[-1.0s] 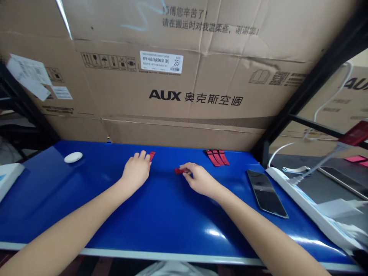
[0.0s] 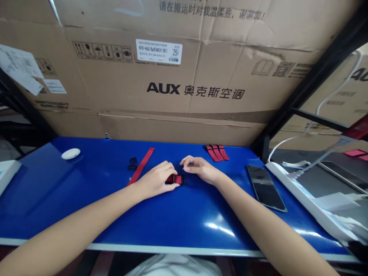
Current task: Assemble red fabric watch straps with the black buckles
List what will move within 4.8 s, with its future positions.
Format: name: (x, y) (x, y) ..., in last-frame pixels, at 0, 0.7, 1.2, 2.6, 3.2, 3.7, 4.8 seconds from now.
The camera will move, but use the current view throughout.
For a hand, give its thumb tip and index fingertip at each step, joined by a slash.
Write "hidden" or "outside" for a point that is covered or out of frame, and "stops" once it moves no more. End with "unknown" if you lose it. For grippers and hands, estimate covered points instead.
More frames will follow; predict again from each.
red fabric strap: (175, 179) (176, 176) (180, 167) (142, 178) stops
red fabric strap: (212, 153) (212, 153) (212, 153) (209, 151) (194, 162) (175, 172) (182, 167)
black plastic buckle pair: (179, 180) (178, 176) (176, 173) hidden hidden (130, 165) (130, 165)
black plastic buckle pair: (209, 148) (209, 148) (209, 148) (208, 148) (194, 159) (179, 171) (178, 173)
left hand: (178, 184)/(178, 178) (177, 180)/(178, 174) (177, 180)/(175, 171) (148, 153)/(145, 156) (141, 156)/(132, 155) (177, 178)/(175, 167) (178, 180)/(178, 171)
right hand: (183, 171)/(185, 171) (178, 174)/(183, 177) (187, 162)/(189, 166) (204, 160)/(207, 156) (202, 162)/(193, 154) (181, 176)/(180, 171) (190, 164)/(192, 168)

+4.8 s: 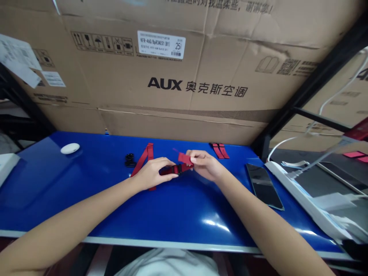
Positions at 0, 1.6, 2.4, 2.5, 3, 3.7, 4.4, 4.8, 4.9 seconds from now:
red fabric strap: (181, 164) (151, 158) (146, 155) stops
red fabric strap: (217, 151) (215, 148) (198, 157) (198, 157) (174, 168) (177, 169) (183, 153) (196, 162) (187, 167)
black plastic buckle pair: (177, 169) (145, 155) hidden hidden hidden hidden hidden hidden hidden
black plastic buckle pair: (214, 145) (214, 145) (196, 157) (193, 158) (177, 168) (175, 168) (177, 161) (171, 171) (171, 171)
left hand: (177, 176)/(177, 167) (153, 147)/(153, 149) (141, 153)/(132, 150) (143, 151)/(135, 150) (178, 174)/(176, 164) (177, 174)/(178, 167) (178, 168)/(179, 166) (172, 164)/(170, 173) (172, 162)/(171, 172)
right hand: (190, 160)/(192, 165) (206, 156)/(213, 153) (204, 158)/(195, 149) (207, 158)/(197, 148) (178, 172)/(180, 166) (177, 166)/(183, 171) (185, 156)/(181, 158) (201, 142)/(200, 147) (192, 148)/(193, 153)

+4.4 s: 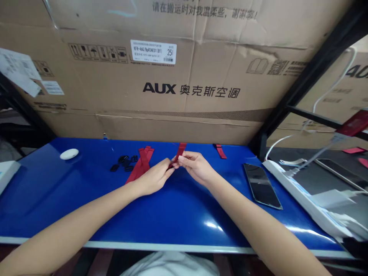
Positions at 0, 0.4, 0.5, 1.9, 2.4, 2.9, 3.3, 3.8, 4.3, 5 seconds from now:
red fabric strap: (179, 155) (192, 163) (184, 169) (140, 172) hidden hidden hidden hidden hidden hidden
red fabric strap: (220, 151) (220, 151) (220, 151) (192, 162) (173, 170) (172, 172) (176, 168) (185, 160) (196, 156) (202, 161)
black plastic buckle pair: (172, 163) (166, 174) (166, 174) hidden hidden hidden hidden hidden hidden hidden
black plastic buckle pair: (218, 146) (218, 146) (218, 146) hidden (174, 170) (171, 172) (171, 172) (171, 168) (167, 165) (162, 163)
left hand: (175, 170)/(176, 168) (168, 167)/(167, 175) (168, 165)/(168, 175) (146, 155)/(138, 156) (175, 178)/(174, 168) (176, 178)/(173, 171) (175, 179)/(170, 171) (174, 171)/(174, 174) (171, 169)/(168, 171) (166, 164)/(168, 162)
right hand: (180, 158)/(177, 160) (195, 144)/(196, 149) (187, 150)/(189, 155) (198, 161)/(195, 155) (176, 175)/(178, 169) (174, 176)/(178, 172) (179, 163)/(184, 167) (190, 154)/(190, 156) (208, 146)/(205, 149) (185, 161)/(185, 158)

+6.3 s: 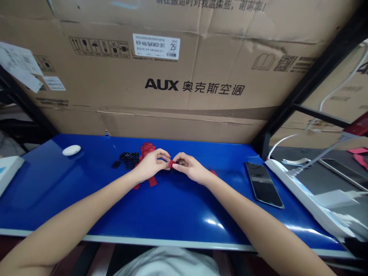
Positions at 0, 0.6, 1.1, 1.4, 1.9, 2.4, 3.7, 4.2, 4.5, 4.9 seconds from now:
red fabric strap: (179, 165) (189, 165) (183, 166) (174, 163) (175, 166) (175, 163) (172, 163) stops
left hand: (172, 165)/(169, 158) (166, 166)/(162, 163) (173, 166)/(172, 161) (176, 170)/(174, 162) (173, 170)/(176, 164) (176, 165)/(176, 161) (170, 157)/(167, 158) (176, 166)/(175, 162) (177, 171)/(176, 160) (176, 175)/(177, 162)
right hand: (173, 165)/(174, 164) (181, 160)/(183, 162) (177, 163)/(179, 166) (175, 164)/(174, 163) (178, 167)/(181, 169) (173, 165)/(178, 160) (174, 164)/(176, 167) (175, 167)/(175, 172) (176, 163)/(178, 167) (176, 169)/(178, 169)

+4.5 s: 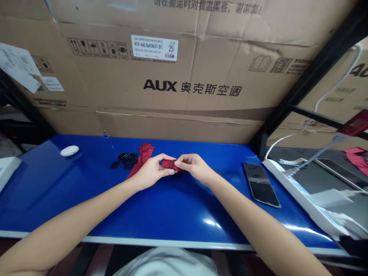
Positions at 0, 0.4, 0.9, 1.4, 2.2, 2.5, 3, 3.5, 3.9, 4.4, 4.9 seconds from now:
red fabric strap: (171, 165) (171, 166) (171, 163) (172, 164) (176, 165) (178, 166) (179, 164) (175, 157) stops
black plastic buckle pair: (172, 164) (172, 165) (173, 163) (173, 164) (174, 165) (189, 164) (180, 157) (175, 150) stops
left hand: (175, 172)/(175, 160) (175, 175)/(175, 162) (174, 171)/(172, 161) (174, 171)/(170, 162) (172, 164)/(168, 162) (169, 166)/(167, 164) (176, 174)/(179, 174) (176, 166)/(176, 162) (167, 169)/(166, 156) (172, 169)/(169, 154) (172, 169)/(170, 155)
right hand: (175, 163)/(176, 167) (175, 169)/(176, 170) (175, 167)/(176, 161) (172, 169)/(172, 161) (173, 172)/(173, 161) (178, 172)/(178, 165) (184, 165)/(183, 154) (186, 164)/(185, 154) (183, 166)/(185, 153) (179, 168)/(181, 154) unknown

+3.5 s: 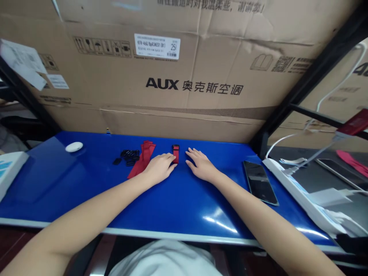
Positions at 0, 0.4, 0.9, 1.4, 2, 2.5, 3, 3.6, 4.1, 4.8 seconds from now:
red fabric strap: hidden hidden hidden hidden hidden (137, 150) (136, 155) (179, 167) (188, 165) (193, 165)
red fabric strap: (176, 155) (176, 155) (176, 155) (176, 155) (176, 155) (175, 152) (208, 149) (214, 151) stops
black plastic buckle pair: (175, 148) (175, 148) (175, 148) (175, 148) (175, 148) (175, 148) (204, 146) (208, 145) stops
left hand: (176, 164)/(176, 160) (168, 166)/(167, 153) (172, 166)/(170, 152) (172, 166)/(170, 153) unknown
right hand: (185, 161)/(185, 152) (183, 164)/(185, 151) (179, 165)/(181, 152) unknown

